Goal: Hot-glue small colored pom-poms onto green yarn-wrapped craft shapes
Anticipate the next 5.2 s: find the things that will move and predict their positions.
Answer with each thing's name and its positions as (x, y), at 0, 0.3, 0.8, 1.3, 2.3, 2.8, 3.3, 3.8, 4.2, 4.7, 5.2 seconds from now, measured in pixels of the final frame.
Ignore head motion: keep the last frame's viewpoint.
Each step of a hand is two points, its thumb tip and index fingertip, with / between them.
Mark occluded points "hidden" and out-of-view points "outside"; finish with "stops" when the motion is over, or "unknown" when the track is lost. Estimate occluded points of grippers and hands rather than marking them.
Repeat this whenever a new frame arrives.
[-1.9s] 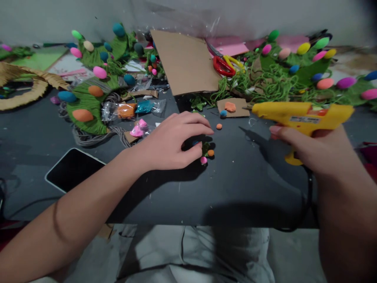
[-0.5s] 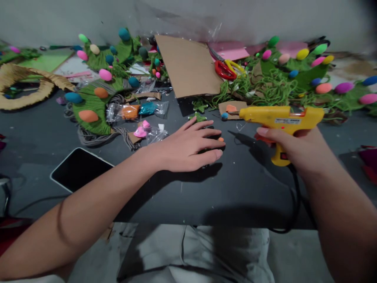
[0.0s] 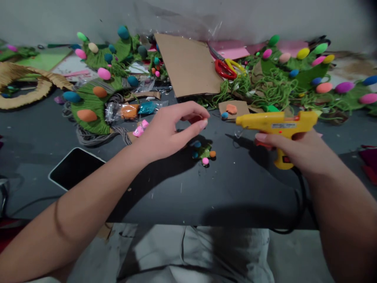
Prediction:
yellow hot glue gun: (282, 128) (270, 133) (269, 134) (269, 137) (262, 147) (262, 148) (262, 150) (264, 151) (278, 131) (281, 131) (283, 130)
small peach-orange pom-pom: (207, 144) (199, 146) (185, 150) (181, 136) (200, 131) (202, 134) (203, 138) (203, 139) (211, 139) (212, 143) (212, 148)
left hand: (206, 123)/(207, 122) (200, 125)/(193, 130) (193, 163)/(187, 156) (186, 143)/(183, 141) (204, 134)/(202, 136) (210, 139)/(202, 139) (211, 143)/(203, 146) (213, 143)/(203, 146) (212, 143)/(216, 142) (210, 145)/(214, 150) (202, 145)/(214, 149)
right hand: (252, 136)/(258, 139) (245, 143)/(248, 142) (245, 143)/(247, 141) (245, 148)/(244, 141) (243, 159)/(240, 157) (243, 160)/(239, 157) (244, 160)/(241, 159) (249, 162)/(244, 161) (255, 141)/(260, 137) (256, 141)/(261, 139) (258, 139)/(260, 134)

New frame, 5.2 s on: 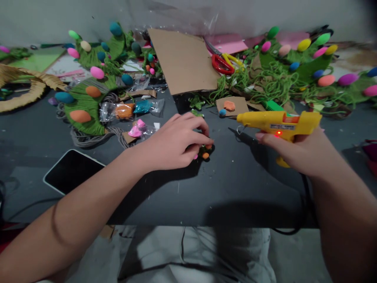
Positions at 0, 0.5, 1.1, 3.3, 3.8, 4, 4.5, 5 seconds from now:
yellow hot glue gun: (282, 126) (284, 124) (284, 125) (316, 132) stops
green yarn star with colored pom-poms: (202, 151) (202, 151) (202, 152) (199, 146) (202, 137) (204, 137) (205, 135) (206, 134)
small peach-orange pom-pom: (209, 146) hidden hidden (208, 144) (215, 133) (216, 133) (218, 132) (219, 130)
left hand: (198, 144)/(211, 148) (192, 146)/(210, 151) (193, 146)/(209, 150) (194, 154)/(201, 129) (195, 149)/(201, 116) (195, 150)/(203, 114) (197, 156)/(205, 111) (204, 158)/(209, 117)
right hand: (256, 136)/(258, 131) (260, 135)/(260, 130) (259, 135)/(259, 129) (289, 159)/(289, 141) (208, 156)/(214, 138) (210, 152)/(214, 138) (210, 151)/(214, 136) (211, 150)/(215, 135)

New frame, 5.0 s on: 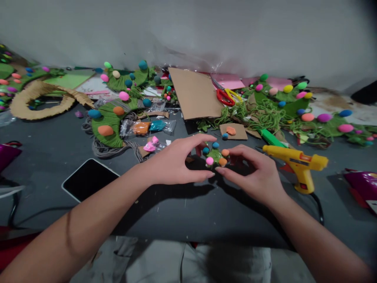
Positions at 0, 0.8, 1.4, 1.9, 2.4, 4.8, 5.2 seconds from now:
green yarn star with colored pom-poms: (215, 156) (217, 154) (219, 154) (218, 156) (218, 154) hidden (318, 180)
small peach-orange pom-pom: (225, 153) (227, 151) (230, 151) (229, 154) (229, 154) hidden (326, 176)
left hand: (212, 175)/(216, 141) (210, 169)/(217, 139) (211, 172)/(218, 134) (217, 151)/(208, 159) (219, 165)/(210, 154) (155, 127)/(153, 128) (177, 148)/(176, 143)

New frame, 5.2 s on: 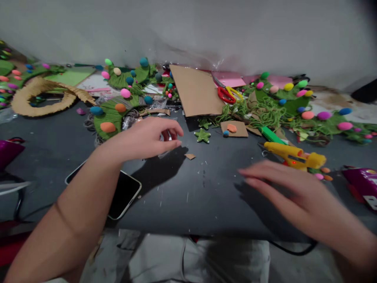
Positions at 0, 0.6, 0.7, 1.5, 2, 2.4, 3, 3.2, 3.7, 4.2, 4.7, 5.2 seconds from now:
plain green yarn star: (203, 136) (205, 165) (206, 168) stops
small blue clay ball: (226, 134) (226, 134) (226, 134) (218, 146) (211, 157) (208, 152) (204, 147) (208, 149) (211, 148) (209, 147) (212, 148) (212, 154)
left hand: (179, 144)/(178, 140) (187, 151)/(193, 144) (190, 153)/(194, 146) (195, 155)/(199, 156) (207, 158)/(217, 145) (209, 155)/(207, 150) (202, 154)/(206, 147) (205, 154)/(205, 149) (206, 151)/(207, 148) (208, 150)/(209, 150) (207, 153)/(208, 150) (210, 150)/(208, 151)
right hand: (240, 176)/(229, 167) (208, 162)/(206, 152) (211, 177)/(207, 162) (222, 137)/(217, 135) (209, 161)/(203, 155) (206, 160)/(202, 156) (215, 151)/(207, 147) (210, 157)/(209, 153) (211, 154)/(211, 151) (211, 154)/(210, 149) (211, 153)/(206, 146) (212, 153)/(207, 149)

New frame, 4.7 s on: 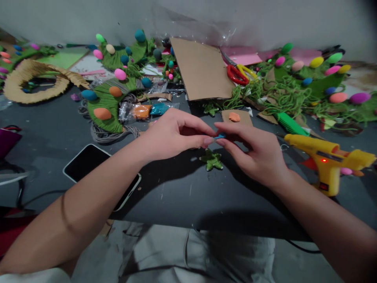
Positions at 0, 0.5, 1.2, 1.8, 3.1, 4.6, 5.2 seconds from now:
left hand: (214, 143)/(214, 139) (217, 139)/(214, 141) (212, 133)/(209, 137) (212, 137)/(206, 133) (212, 130)/(207, 135) (211, 134)/(207, 138) (213, 140)/(208, 140)
right hand: (218, 143)/(212, 134) (219, 143)/(213, 138) (226, 142)/(216, 141) (226, 142)/(221, 139) (225, 144)/(224, 142) (226, 141)/(221, 145) (227, 142)/(219, 143)

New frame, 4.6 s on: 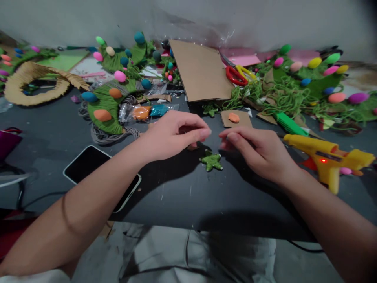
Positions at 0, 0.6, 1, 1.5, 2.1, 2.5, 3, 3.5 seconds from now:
small blue clay ball: hidden hidden (226, 136) hidden hidden hidden (250, 116) hidden
left hand: (210, 135)/(207, 139) (212, 141)/(208, 141) (213, 136)/(208, 144) (211, 144)/(207, 140) (217, 143)/(206, 149) (221, 154)/(210, 155) (218, 127)/(209, 143) (212, 134)/(206, 144)
right hand: (225, 142)/(221, 146) (226, 143)/(218, 144) (227, 141)/(220, 145) (223, 147)/(222, 148) (222, 147)/(215, 143) (213, 152)/(206, 146) (247, 118)/(246, 115) (241, 120)/(238, 116)

